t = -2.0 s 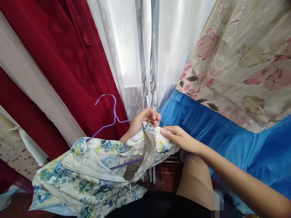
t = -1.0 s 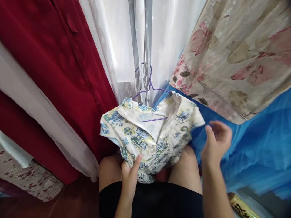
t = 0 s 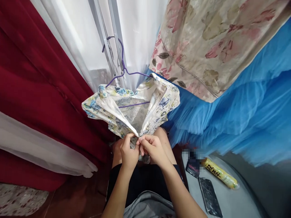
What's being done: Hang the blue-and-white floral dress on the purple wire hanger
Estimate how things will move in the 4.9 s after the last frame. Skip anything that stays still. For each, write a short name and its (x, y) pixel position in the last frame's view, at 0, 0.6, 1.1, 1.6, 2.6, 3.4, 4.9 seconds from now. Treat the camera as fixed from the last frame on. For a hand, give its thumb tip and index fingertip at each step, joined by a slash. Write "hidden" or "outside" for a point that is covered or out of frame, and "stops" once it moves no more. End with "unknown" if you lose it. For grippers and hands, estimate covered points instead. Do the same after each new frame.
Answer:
blue-and-white floral dress: (134, 118) (131, 117) (132, 121) (141, 114) (146, 159) (123, 124) (136, 121)
left hand: (139, 140)/(138, 136) (135, 139)/(139, 139) (126, 86)/(128, 86) (95, 117)/(96, 118) (143, 146)/(145, 140) (85, 109)/(88, 107) (86, 94)/(86, 103)
right hand: (139, 137)/(138, 145) (132, 85)/(132, 94) (133, 92)/(136, 101) (137, 118)/(138, 124) (145, 144)/(143, 146) (140, 101)/(145, 107) (173, 86)/(163, 97)

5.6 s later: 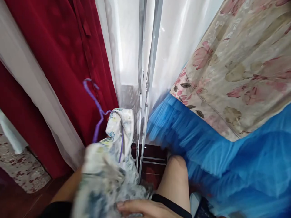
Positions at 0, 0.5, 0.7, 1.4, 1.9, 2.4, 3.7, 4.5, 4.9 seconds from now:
blue-and-white floral dress: hidden hidden hidden (129, 142) (137, 137) (139, 133) (142, 151) (176, 170) (145, 141)

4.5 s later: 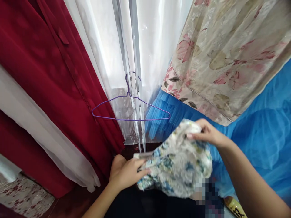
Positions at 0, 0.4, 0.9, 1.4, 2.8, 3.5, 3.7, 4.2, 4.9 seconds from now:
blue-and-white floral dress: (177, 163) (144, 141) (137, 132) (141, 136) hidden hidden (136, 136) (136, 132) (134, 138)
purple wire hanger: (130, 106) (130, 106) (130, 106) (130, 106) hidden (139, 103) stops
right hand: (186, 138)/(191, 140) (148, 101)/(148, 104) (150, 106)/(149, 107) (171, 105)/(173, 110) unknown

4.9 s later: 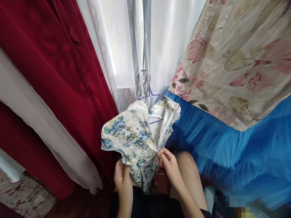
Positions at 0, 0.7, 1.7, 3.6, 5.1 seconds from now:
blue-and-white floral dress: (141, 140) (155, 137) (153, 138) (157, 146) (170, 184)
left hand: (127, 164)/(124, 159) (156, 168)/(157, 172) (154, 158)/(158, 159) (128, 139)/(128, 140) (130, 165)/(128, 166)
right hand: (157, 153)/(159, 159) (159, 164)/(159, 172) (164, 125)/(165, 130) (171, 150)/(169, 153) (193, 183)/(196, 187)

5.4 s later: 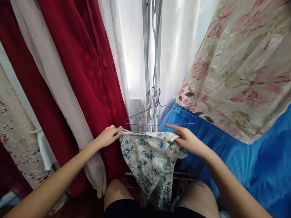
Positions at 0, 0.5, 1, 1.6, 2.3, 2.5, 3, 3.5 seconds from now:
blue-and-white floral dress: (152, 160) (144, 149) (151, 145) (156, 152) (164, 152) (161, 150) (162, 150) (166, 152)
purple wire hanger: (160, 113) (160, 113) (161, 112) (159, 112) (159, 112) (159, 112) (159, 112) (168, 106)
left hand: (122, 134)/(123, 135) (131, 117)/(133, 116) (139, 115)/(137, 116) (137, 116)/(134, 117) (132, 116)/(131, 122) (140, 112)/(141, 111) (146, 113)/(149, 109) (138, 103)/(137, 108)
right hand: (173, 138)/(164, 125) (166, 133)/(167, 138) (182, 127)/(192, 112) (181, 117)/(185, 119) unknown

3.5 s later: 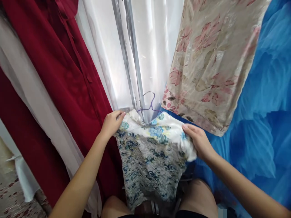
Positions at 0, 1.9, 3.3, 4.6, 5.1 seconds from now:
blue-and-white floral dress: (154, 156) (142, 160) (144, 162) (142, 165) (155, 195)
purple wire hanger: (151, 113) (137, 130) stops
left hand: (124, 113)/(124, 117) (135, 182)/(145, 176) (158, 182)/(153, 191) unknown
right hand: (182, 126)/(182, 132) (171, 207)/(165, 213) (147, 138)/(150, 142) (144, 152)/(148, 156) (154, 190)/(152, 180)

